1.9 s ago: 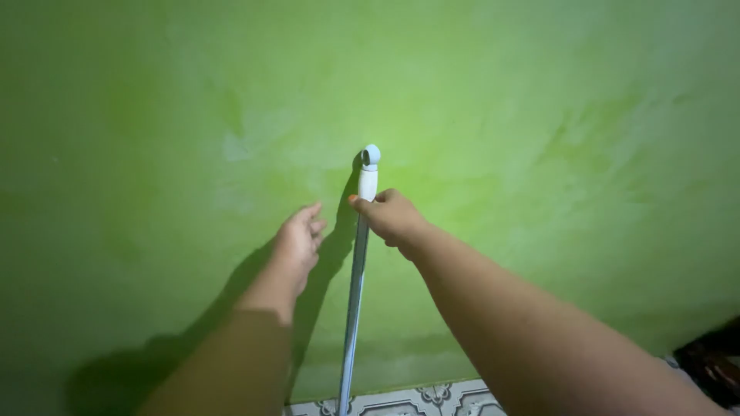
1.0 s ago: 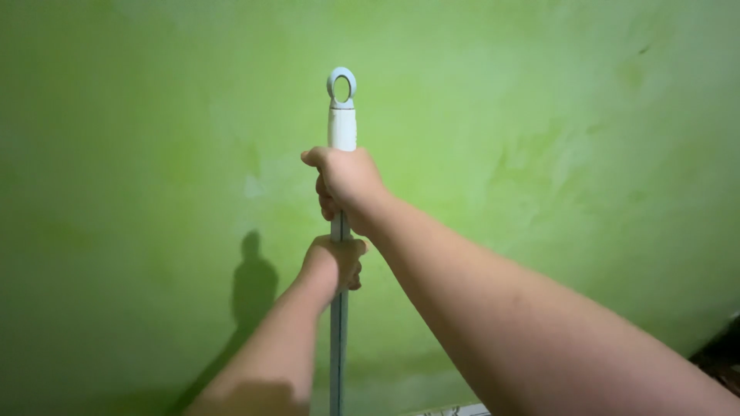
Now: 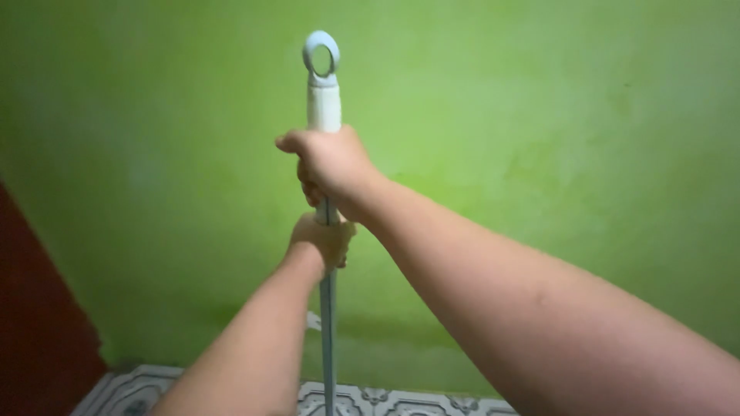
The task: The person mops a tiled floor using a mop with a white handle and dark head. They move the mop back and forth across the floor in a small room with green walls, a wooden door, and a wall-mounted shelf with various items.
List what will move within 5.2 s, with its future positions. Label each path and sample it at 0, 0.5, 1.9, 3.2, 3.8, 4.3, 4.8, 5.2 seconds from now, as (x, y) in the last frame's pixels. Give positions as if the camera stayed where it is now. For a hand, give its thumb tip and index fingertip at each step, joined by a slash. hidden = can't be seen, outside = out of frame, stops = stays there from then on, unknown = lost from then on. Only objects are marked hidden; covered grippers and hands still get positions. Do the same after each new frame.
mop with white handle and dark head: (328, 283) (241, 326) hidden hidden hidden hidden hidden hidden
left hand: (347, 228)/(339, 229) (257, 253)/(256, 263) unknown
right hand: (287, 142)/(296, 158) (160, 165)/(183, 181) unknown

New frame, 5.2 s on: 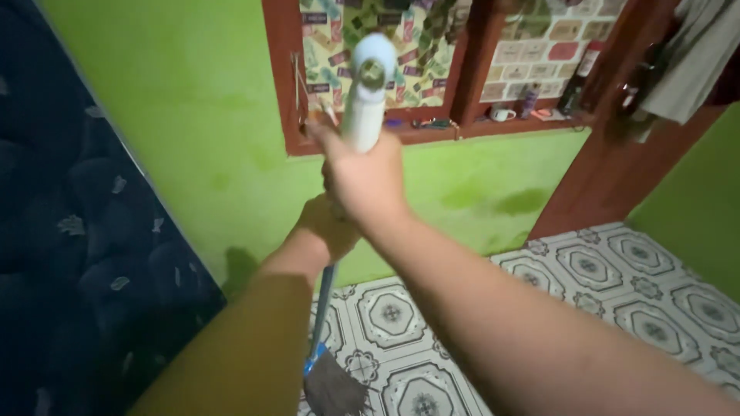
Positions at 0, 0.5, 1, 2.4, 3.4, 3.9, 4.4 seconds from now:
mop with white handle and dark head: (330, 272) (297, 302) (297, 307) (278, 246) (291, 263) (273, 264) (305, 263)
left hand: (360, 204)/(353, 217) (320, 262)/(317, 270) (319, 270)/(318, 276) (298, 255)/(303, 261) (310, 286)/(310, 293) (280, 279)/(284, 283) (321, 274)/(324, 275)
right hand: (312, 119)/(320, 149) (277, 192)/(283, 211) (286, 196)/(296, 222) (257, 180)/(254, 189) (269, 189)/(265, 202) (235, 252)/(240, 255) (287, 220)/(290, 225)

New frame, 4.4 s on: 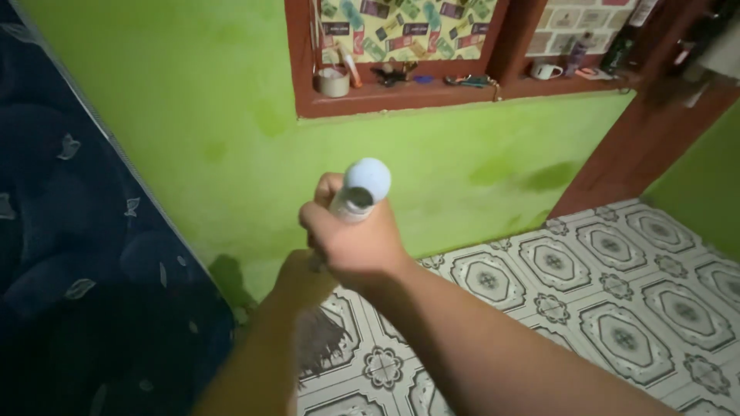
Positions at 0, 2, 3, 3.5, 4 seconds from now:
mop with white handle and dark head: (319, 261) (352, 168) (476, 230) (491, 237) (480, 221)
left hand: (332, 267)/(334, 267) (330, 164)/(328, 191) (468, 259)/(462, 261) (485, 257)/(477, 262) (474, 241)/(466, 244)
right hand: (304, 217)/(310, 225) (331, 158)/(335, 163) (501, 175)/(507, 184) (518, 190)/(525, 196) (512, 173)/(517, 180)

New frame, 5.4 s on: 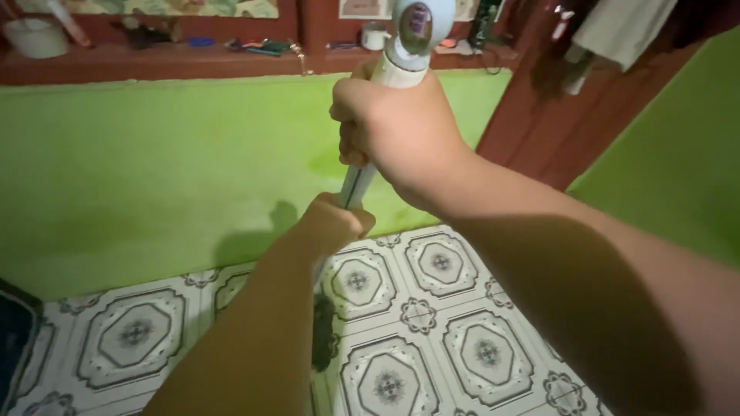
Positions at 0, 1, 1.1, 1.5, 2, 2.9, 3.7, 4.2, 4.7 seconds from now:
mop with white handle and dark head: (350, 199) (365, 193) (363, 192) (354, 191) (388, 205) (512, 213) (457, 203) (510, 228) (579, 255)
left hand: (357, 229)/(342, 222) (369, 218)/(361, 219) (368, 218)/(359, 219) (359, 212)/(348, 213) (385, 225)/(378, 229) (481, 237)/(478, 240) (451, 228)/(438, 224) (487, 244)/(481, 249) (541, 270)/(542, 277)
right hand: (338, 107)/(368, 116) (376, 88)/(407, 98) (373, 91)/(397, 104) (355, 108)/(367, 119) (400, 141)/(421, 149) (564, 112)/(582, 126) (500, 155)/(510, 170) (562, 185)/(577, 195) (649, 187)/(661, 202)

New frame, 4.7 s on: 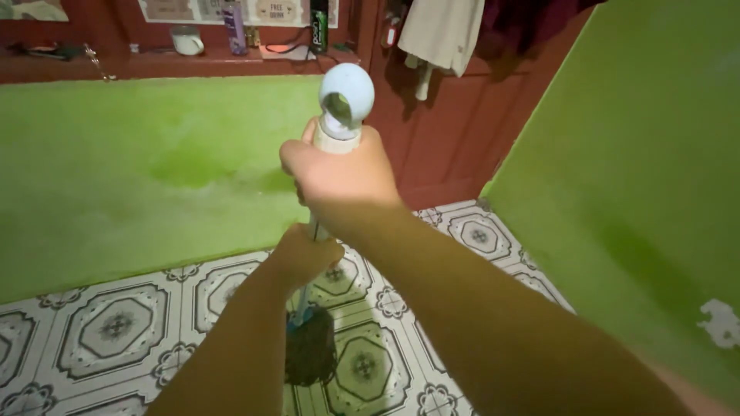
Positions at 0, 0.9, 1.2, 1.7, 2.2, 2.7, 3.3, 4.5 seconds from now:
mop with white handle and dark head: (317, 231) (322, 179) (319, 188) (357, 192) (364, 197) (374, 167) (394, 195) (435, 170)
left hand: (334, 254)/(332, 260) (316, 208)/(315, 216) (327, 210)/(326, 216) (367, 216)/(365, 223) (370, 227)/(372, 229) (358, 204)/(360, 205) (396, 218)/(391, 221) (433, 216)/(431, 219)
right hand: (292, 156)/(299, 168) (306, 147)/(317, 145) (317, 146)/(325, 154) (344, 128)/(356, 135) (359, 120)/(369, 127) (357, 158)/(376, 158) (405, 153)/(419, 157) (443, 158)/(465, 162)

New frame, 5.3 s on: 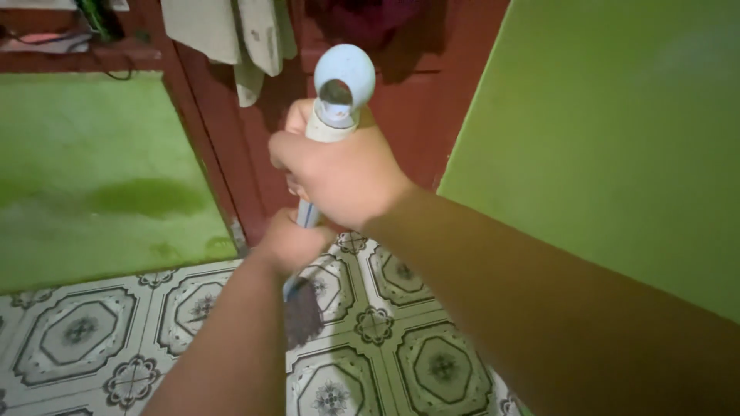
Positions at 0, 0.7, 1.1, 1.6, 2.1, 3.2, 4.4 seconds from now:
mop with white handle and dark head: (306, 215) (343, 279) (342, 261) (327, 233) (360, 234) (420, 243) (418, 224)
left hand: (338, 231)/(336, 236) (358, 289)/(345, 292) (359, 270)/(347, 275) (352, 240)/(346, 245) (373, 249)/(376, 245) (410, 256)/(399, 252) (429, 236)/(420, 240)
right hand: (277, 155)/(305, 159) (312, 197)/(343, 204) (333, 179)/(353, 187) (332, 190)/(358, 202) (370, 207)/(387, 220) (436, 162)/(467, 165) (440, 183)/(465, 201)

